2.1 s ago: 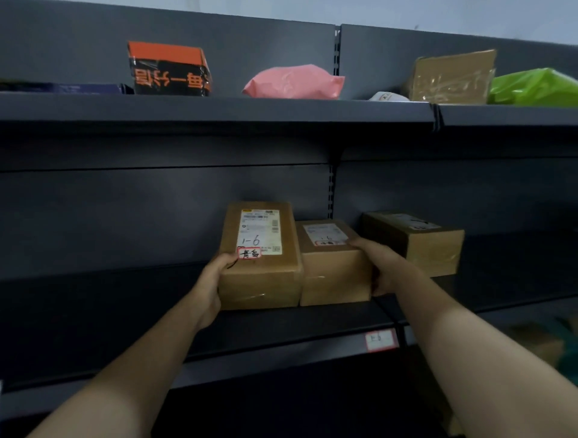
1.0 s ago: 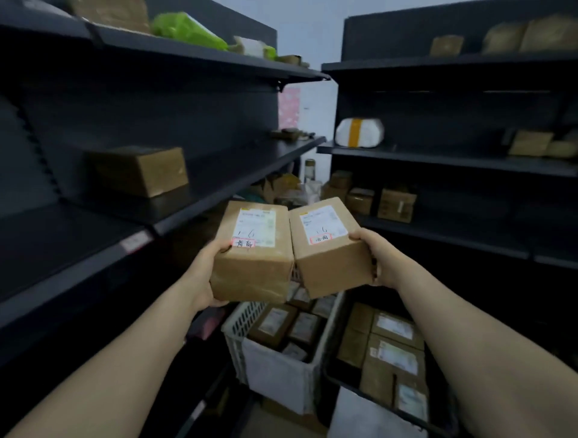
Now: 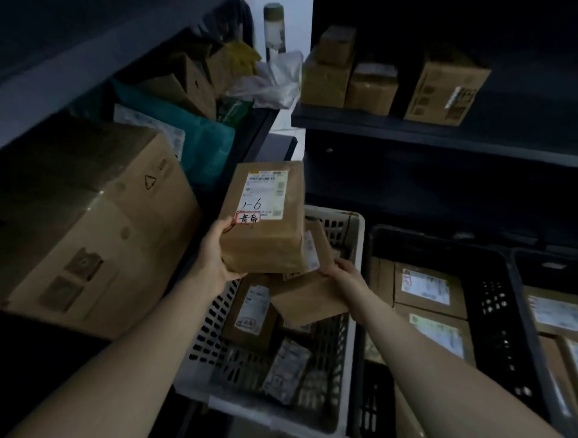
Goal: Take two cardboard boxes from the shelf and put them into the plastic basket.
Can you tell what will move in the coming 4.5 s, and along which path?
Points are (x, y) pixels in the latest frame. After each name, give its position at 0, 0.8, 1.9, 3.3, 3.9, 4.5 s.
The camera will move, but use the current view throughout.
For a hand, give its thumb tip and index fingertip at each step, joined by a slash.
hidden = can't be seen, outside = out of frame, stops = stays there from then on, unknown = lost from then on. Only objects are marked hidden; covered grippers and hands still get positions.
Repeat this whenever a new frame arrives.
taped cardboard box marked 1-6: (264, 217) (268, 245) outside outside outside outside
brown cardboard box marked 1-6: (309, 280) (263, 301) stops
left hand: (233, 217)/(239, 225) (242, 246)/(250, 248) outside outside outside outside
right hand: (317, 262)/(328, 258) (303, 279)/(302, 277) outside outside outside outside

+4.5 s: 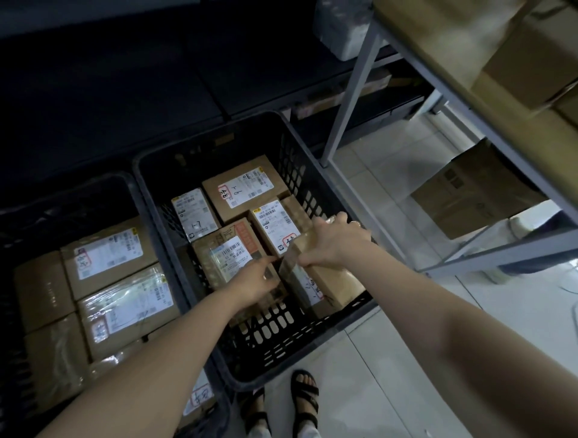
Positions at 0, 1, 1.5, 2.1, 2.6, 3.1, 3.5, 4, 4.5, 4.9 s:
taped cardboard box marked 1-6: (323, 274) (318, 285) (322, 275) stops
left hand: (278, 276)/(275, 253) (270, 281)/(269, 266) (203, 263)/(207, 254) unknown
right hand: (296, 261)/(317, 225) (293, 264)/(300, 237) (271, 238)/(269, 213) unknown

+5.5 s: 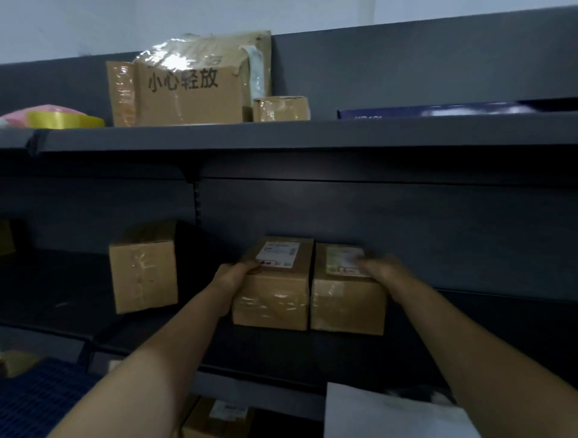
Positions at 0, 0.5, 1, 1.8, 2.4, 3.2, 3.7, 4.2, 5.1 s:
cardboard box with white label: (275, 282) (328, 290) (432, 301) hidden hidden hidden hidden hidden hidden
cardboard box with yellow-edged label: (349, 287) (410, 287) (557, 313) hidden hidden hidden hidden hidden hidden
left hand: (260, 259)/(247, 263) (313, 268)/(309, 275) (409, 295)/(411, 291) unknown
right hand: (351, 254)/(362, 260) (428, 279)/(413, 276) outside/(562, 296) unknown

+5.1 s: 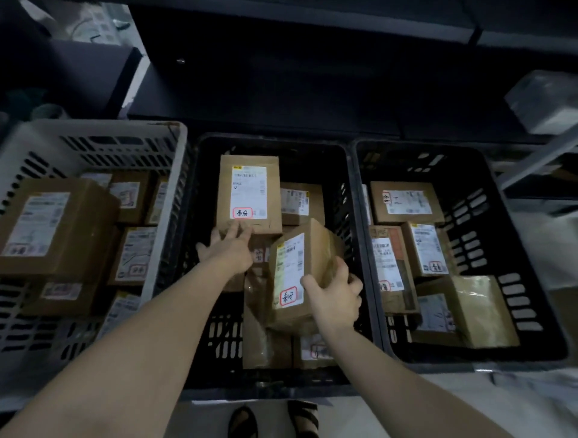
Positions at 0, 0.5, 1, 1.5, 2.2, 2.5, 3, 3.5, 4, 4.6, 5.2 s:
cardboard box with white label: (249, 195) (235, 194) (241, 193) stops
cardboard box with yellow-edged label: (303, 276) (291, 239) (296, 229) (299, 217) stops
left hand: (248, 250)/(248, 221) (254, 236)/(249, 221) (253, 253)/(255, 229) unknown
right hand: (302, 275)/(336, 257) (308, 242)/(326, 235) (299, 241)/(301, 221) outside unknown

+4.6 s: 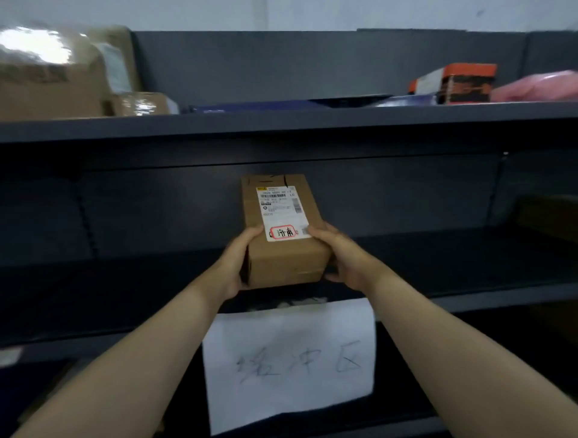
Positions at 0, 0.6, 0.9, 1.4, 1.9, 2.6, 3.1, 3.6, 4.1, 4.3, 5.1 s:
cardboard box with white label and red sticker: (283, 231) outside outside outside outside outside outside outside outside outside outside
cardboard box with black scribble on label: (547, 217) (547, 217) (547, 217) (547, 217) (567, 223) outside outside outside outside outside outside
left hand: (266, 224)/(267, 234) (537, 266)/(528, 257) outside outside outside outside outside outside outside outside outside
right hand: (305, 227)/(308, 219) outside outside outside outside outside outside outside outside outside outside

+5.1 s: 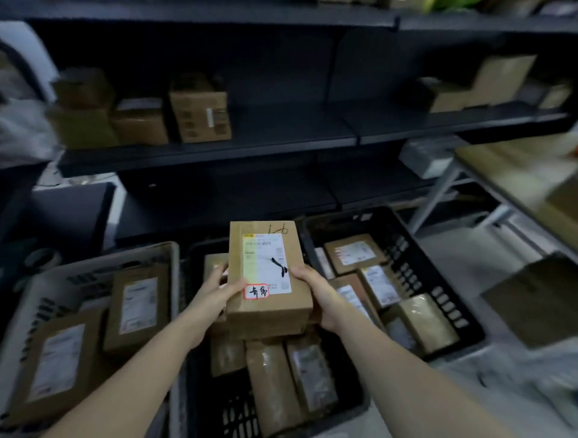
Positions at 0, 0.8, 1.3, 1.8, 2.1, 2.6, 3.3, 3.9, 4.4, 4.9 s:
cardboard box with black scribble on label: (268, 277) (397, 301) (392, 325) (388, 319) (376, 294) (350, 281) (345, 281) stops
small narrow cardboard box with label: (382, 285) (382, 285) (382, 285) (382, 285) (382, 285) (382, 285) (376, 290) (386, 268) (383, 256) (380, 255)
left hand: (248, 274)/(238, 256) (387, 262)/(372, 259) (371, 285)/(359, 282) (365, 275)/(348, 272) (366, 273)/(344, 251) (364, 284)/(355, 258) (368, 269)/(355, 244) (370, 271)/(358, 246) (377, 248)/(365, 235) (395, 248)/(358, 220)
right hand: (283, 271)/(283, 270) (423, 314)/(409, 281) (405, 323)/(401, 293) (395, 305)/(398, 288) (392, 283)/(400, 268) (371, 266)/(366, 261) (371, 289)/(369, 260) (384, 265)/(395, 237) (382, 251)/(392, 225) (401, 232)/(404, 219)

